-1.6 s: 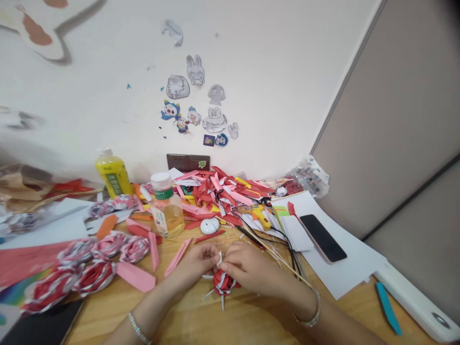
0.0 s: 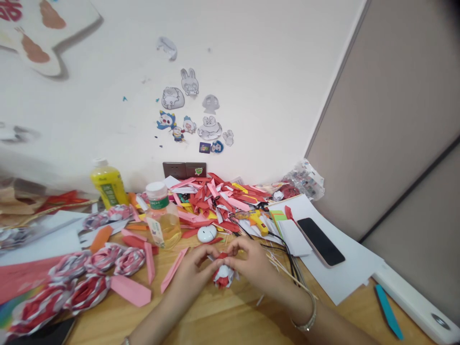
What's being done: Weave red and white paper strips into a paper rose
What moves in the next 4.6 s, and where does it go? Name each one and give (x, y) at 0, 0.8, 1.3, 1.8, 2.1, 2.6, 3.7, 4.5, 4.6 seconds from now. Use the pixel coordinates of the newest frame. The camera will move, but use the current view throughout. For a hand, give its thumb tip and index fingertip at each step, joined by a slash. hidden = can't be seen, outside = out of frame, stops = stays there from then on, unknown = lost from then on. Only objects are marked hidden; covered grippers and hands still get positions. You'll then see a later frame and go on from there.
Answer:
red and white woven paper rose with loose strip ends: (224, 274) (223, 285) (222, 292) (220, 292) (221, 296) (218, 293) (224, 271) (222, 276) (223, 276)
left hand: (223, 259)/(219, 261) (224, 268)/(221, 270) (224, 275)/(220, 280) (218, 266)/(218, 272) (222, 273)/(218, 274) (219, 269)/(212, 269) (218, 265)/(209, 264) (223, 260)/(219, 267) (223, 261)/(218, 269)
right hand: (223, 261)/(228, 257) (223, 268)/(225, 265) (222, 275)/(220, 274) (221, 274)/(216, 275) (220, 276)/(214, 277) (223, 277)/(214, 282) (227, 257)/(225, 257) (225, 264)/(223, 261) (225, 264)/(222, 261)

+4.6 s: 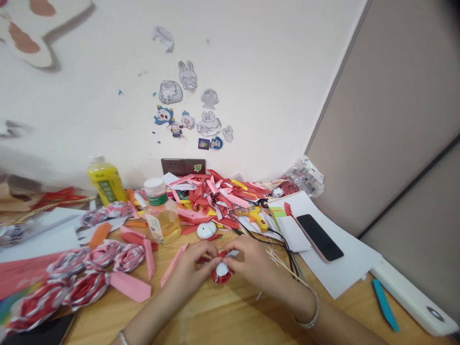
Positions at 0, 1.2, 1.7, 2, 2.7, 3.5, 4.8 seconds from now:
red and white woven paper rose with loose strip ends: (222, 271) (219, 290) (220, 287) (215, 285) (215, 279) (218, 255) (209, 252)
left hand: (222, 257)/(217, 265) (220, 274)/(216, 274) (220, 264)/(214, 268) (217, 259)/(213, 264) (215, 252)/(211, 258) (191, 237)/(208, 236) (216, 259)/(213, 239)
right hand: (224, 260)/(222, 257) (223, 274)/(224, 276) (222, 269)/(220, 271) (221, 273)/(214, 279) (218, 271)/(207, 270) (229, 240)/(231, 242) (255, 230)/(249, 234)

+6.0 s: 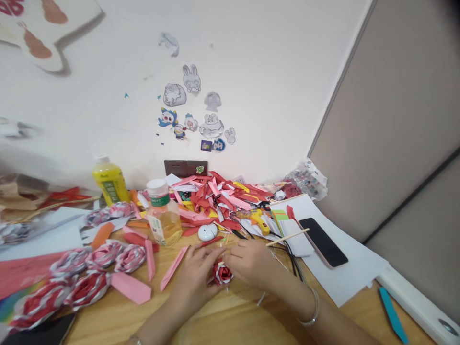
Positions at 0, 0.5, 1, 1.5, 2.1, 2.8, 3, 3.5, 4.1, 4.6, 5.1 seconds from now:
red and white woven paper rose with loose strip ends: (223, 273) (224, 274) (225, 275) (225, 261) stops
long wooden skewer: (267, 245) (271, 247) (272, 250) (275, 253) (275, 257) (275, 263) (275, 259) (269, 253) (271, 254) (269, 254) (270, 258)
left hand: (225, 278)/(227, 249) (225, 275)/(228, 249) (224, 274)/(229, 251) (225, 266)/(214, 234) (229, 268)/(220, 235) (228, 270)/(225, 245) stops
right hand: (228, 262)/(230, 266) (231, 263)/(229, 263) (233, 262)/(233, 265) (234, 255)/(236, 256) (230, 251)/(229, 254) (230, 257)/(230, 263) (230, 257)/(231, 263) (233, 254)/(230, 255) (233, 252)/(229, 252) stops

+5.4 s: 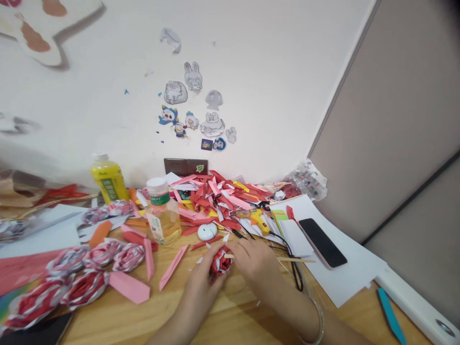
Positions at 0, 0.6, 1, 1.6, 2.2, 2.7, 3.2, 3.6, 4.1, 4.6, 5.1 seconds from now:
long wooden skewer: (271, 258) (270, 255) (270, 255) (281, 252) (274, 245) (277, 251) (277, 249) (279, 254) (276, 249) (278, 252) (274, 251)
left hand: (227, 268)/(225, 244) (228, 268)/(225, 243) (232, 274)/(218, 236) (228, 267)/(222, 243) (226, 274)/(226, 245) (227, 274)/(226, 246) stops
right hand: (234, 252)/(229, 250) (234, 251)/(227, 246) (235, 243)/(237, 251) (241, 239)/(238, 242) (232, 255)/(232, 257) (232, 256)/(233, 258) (233, 256)/(238, 260) (234, 257)/(237, 259) stops

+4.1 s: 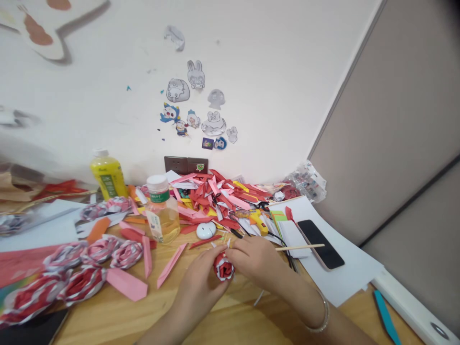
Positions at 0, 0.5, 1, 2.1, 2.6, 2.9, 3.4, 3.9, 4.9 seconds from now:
long wooden skewer: (275, 249) (276, 252) (272, 252) (273, 253) (274, 254) (273, 257) (273, 259) stops

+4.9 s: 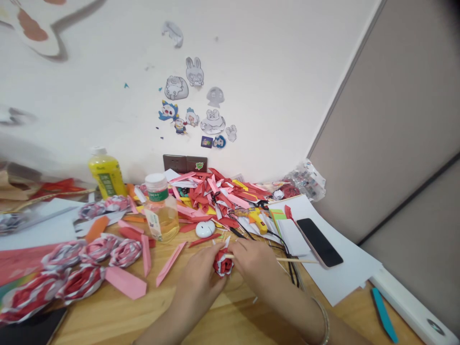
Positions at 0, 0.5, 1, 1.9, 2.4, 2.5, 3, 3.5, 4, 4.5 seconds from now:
red and white woven paper rose with loose strip ends: (224, 263) (223, 262) (223, 261) (224, 246) (213, 245) (216, 248) (221, 255) stops
long wooden skewer: (273, 259) (273, 258) (273, 258) (268, 248) (264, 250) (266, 255) (269, 261) (276, 258) (278, 256) (278, 261)
left hand: (221, 270)/(226, 246) (220, 270)/(225, 245) (219, 270)/(224, 244) (222, 256)/(218, 235) (220, 254)/(214, 232) (221, 256)/(217, 235) (223, 266)/(221, 243) stops
right hand: (235, 253)/(234, 256) (234, 253)/(231, 253) (237, 252)/(233, 254) (239, 236)/(239, 244) (230, 246)/(226, 241) (233, 242)/(229, 234) (236, 242)/(227, 241) (233, 247)/(223, 241) (231, 247)/(226, 246) (230, 248)/(229, 252)

